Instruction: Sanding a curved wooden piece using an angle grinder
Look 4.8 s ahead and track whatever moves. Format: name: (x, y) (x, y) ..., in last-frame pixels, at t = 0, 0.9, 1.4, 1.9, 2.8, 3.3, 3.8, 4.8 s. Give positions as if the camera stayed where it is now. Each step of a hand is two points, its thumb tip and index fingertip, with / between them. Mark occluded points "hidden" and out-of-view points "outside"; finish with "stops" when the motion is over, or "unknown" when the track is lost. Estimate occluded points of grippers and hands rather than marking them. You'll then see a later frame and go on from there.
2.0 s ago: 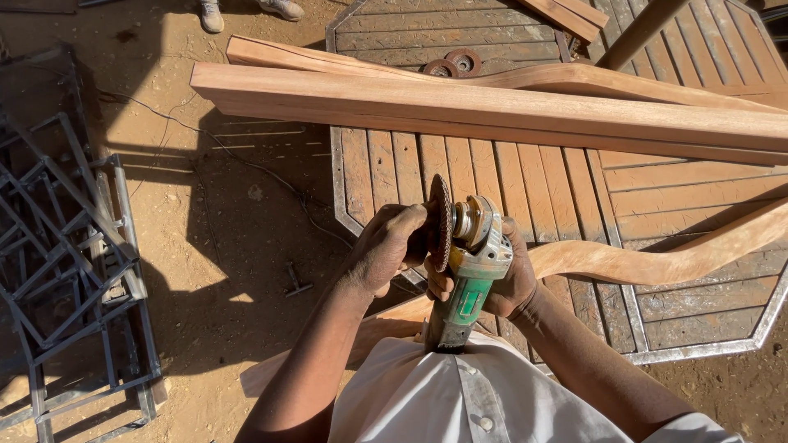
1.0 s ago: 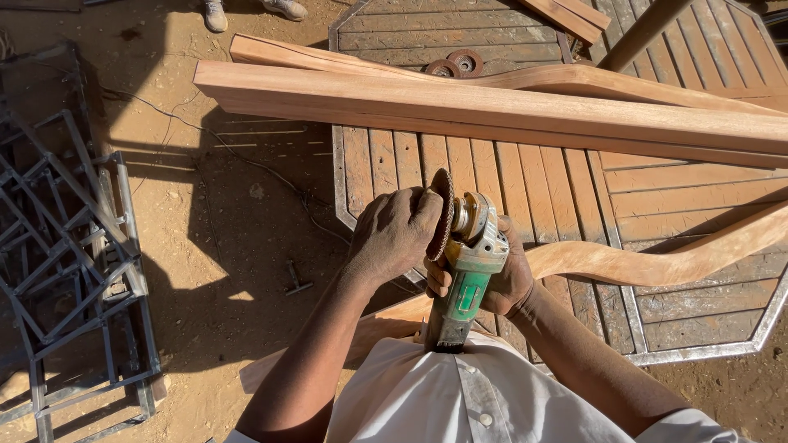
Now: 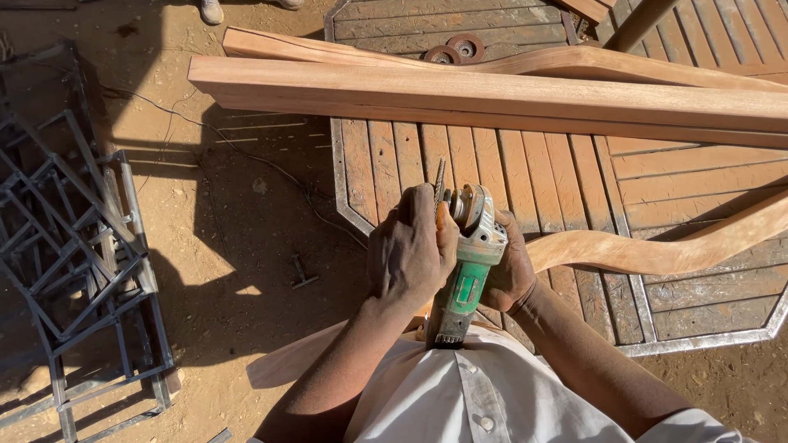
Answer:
green angle grinder: (468, 273) (572, 281) (613, 307) (641, 292) (538, 214) (499, 209) (502, 253) (483, 227)
flap disc with yellow label: (440, 197) (573, 305) hidden hidden (423, 175) (398, 172) stops
left hand: (441, 207)/(435, 207) (568, 263)/(547, 285) unknown
right hand: (492, 215)/(454, 228) (597, 243)/(558, 254) (623, 251)/(602, 262) (640, 242)/(628, 255) (553, 169)/(517, 182) (537, 171)/(482, 179) (527, 232)/(484, 233) (521, 202)/(465, 206)

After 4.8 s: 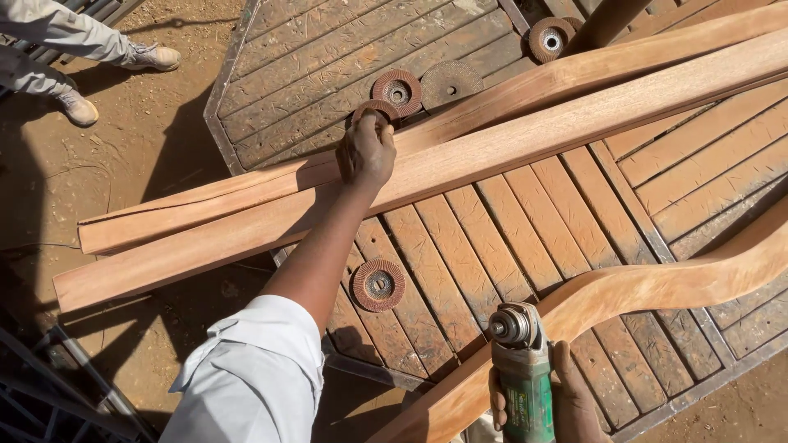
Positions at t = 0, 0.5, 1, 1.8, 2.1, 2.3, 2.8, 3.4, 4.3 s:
green angle grinder: (526, 391) (524, 382) (523, 373) outside outside outside outside outside outside
brown flap disc: (398, 92) (406, 92) (425, 88) outside outside outside outside outside outside
left hand: (386, 126)/(380, 132) (397, 92)/(396, 67) (443, 121)/(413, 50) outside outside outside outside outside outside

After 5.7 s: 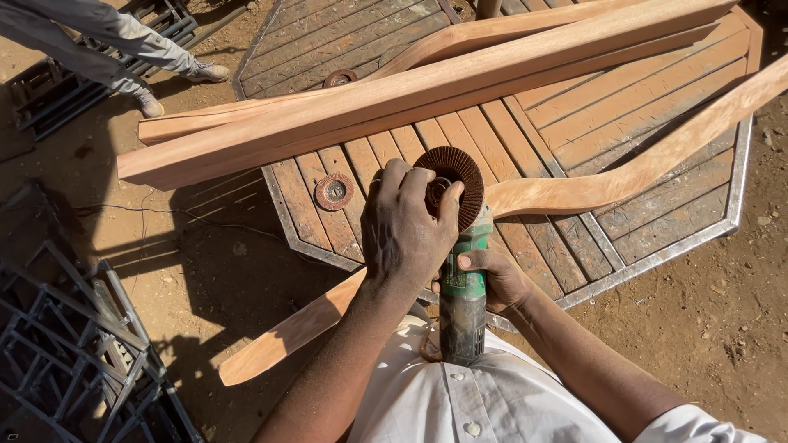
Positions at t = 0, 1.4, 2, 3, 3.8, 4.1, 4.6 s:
green angle grinder: (464, 278) (461, 281) (463, 278) (471, 283) (468, 288) (463, 297) (461, 297)
brown flap disc: (446, 190) (440, 197) (443, 197) (461, 196) (471, 203) (470, 207) (462, 206)
metal lock nut: (440, 188) (433, 197) (437, 196) (460, 197) (463, 205) (459, 207) (453, 208)
left hand: (455, 188)/(432, 179) (436, 207)/(420, 191) (430, 202)/(434, 184) (492, 223)/(439, 160) (477, 213)/(456, 184) (474, 216)/(467, 218) (436, 222)/(446, 196)
right hand: (450, 267)/(438, 243) (448, 280)/(437, 250) (450, 274)/(439, 251) (471, 275)/(446, 249) (467, 278)/(442, 249) stops

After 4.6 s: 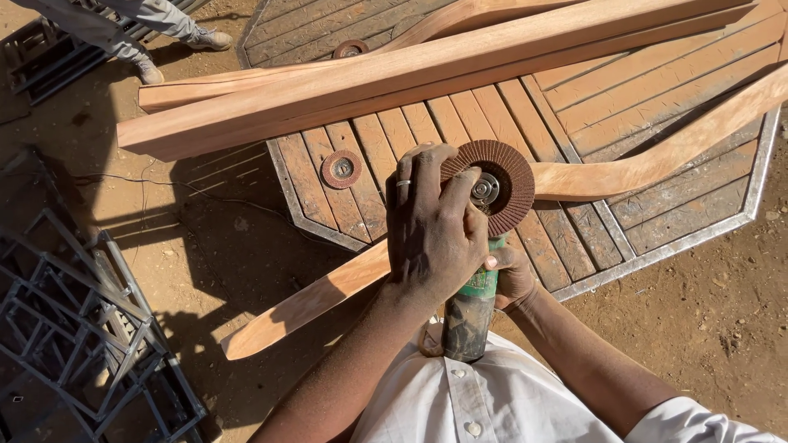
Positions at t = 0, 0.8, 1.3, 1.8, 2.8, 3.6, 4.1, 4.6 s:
green angle grinder: (477, 281) (490, 271) (493, 275) (489, 273) (491, 279) (495, 277) (495, 269) (494, 260)
brown flap disc: (486, 187) (493, 180) (503, 177) (502, 176) (504, 182) (505, 180) (510, 176) (478, 172)
metal lock nut: (484, 188) (497, 180) (499, 180) (503, 175) (507, 181) (506, 180) (516, 176) hidden
left hand: (464, 202)/(478, 175) (479, 183)/(507, 174) (540, 210)/(494, 145) (518, 178)/(488, 163) (519, 188)/(496, 180) (516, 186)/(490, 182) (518, 175)/(518, 163) (490, 214)/(487, 180)
right hand: (482, 263)/(455, 231) (496, 256)/(469, 223) (498, 253)/(471, 220) (500, 253)/(476, 226) (502, 259)/(476, 232) (502, 253)/(476, 228) (491, 245)/(472, 223) (479, 243)/(473, 215)

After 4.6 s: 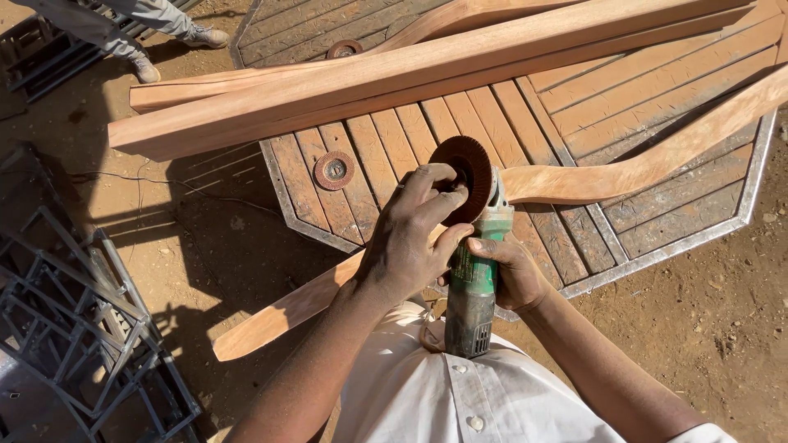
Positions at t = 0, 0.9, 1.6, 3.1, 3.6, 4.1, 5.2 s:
green angle grinder: (477, 268) (462, 261) (456, 252) (444, 271) (445, 277) (447, 287) (451, 279)
brown flap disc: (459, 181) (405, 201) (402, 190) (376, 207) (376, 213) (375, 229) (398, 202)
left hand: (468, 225)/(465, 192) (399, 146)/(405, 158) (347, 153)/(376, 155) (382, 192)/(371, 201) (373, 196)/(366, 211) (350, 245)/(346, 244) (405, 197)/(406, 222)
right hand: (461, 251)/(457, 223) (423, 255)/(454, 202) (418, 236)/(444, 191) (441, 194)/(413, 220) (429, 202)/(410, 217) (441, 221)/(421, 230) (451, 210)/(426, 219)

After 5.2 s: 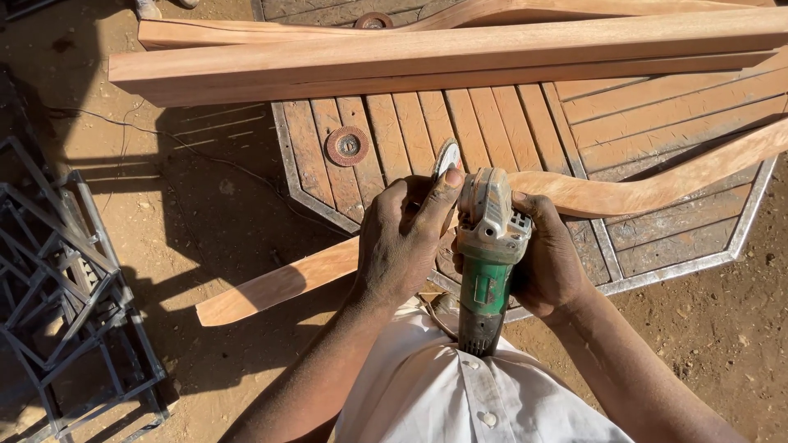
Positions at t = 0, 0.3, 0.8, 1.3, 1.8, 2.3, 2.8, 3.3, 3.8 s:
green angle grinder: (488, 268) (489, 269) (488, 274) (488, 275) (485, 277) (496, 276) (492, 254) (483, 203) (468, 187)
brown flap disc: (445, 182) (440, 188) (442, 196) (443, 198) (445, 192) (470, 189) (465, 179) (462, 143) (452, 140)
left hand: (459, 177)/(446, 205) (449, 169)/(439, 193) (447, 193)/(444, 195) (415, 162)/(424, 166) (467, 164)/(470, 157) (487, 166)/(490, 166) (473, 135)/(482, 138) (388, 181)/(381, 163) (344, 123)/(330, 128)
right hand: (500, 198)/(469, 204) (492, 196)/(463, 202) (495, 203)/(472, 207) (497, 202)/(473, 203) (497, 208)/(469, 214) (512, 209)/(487, 212) (529, 232)/(465, 246) (460, 208)/(459, 205) (451, 191)/(446, 200)

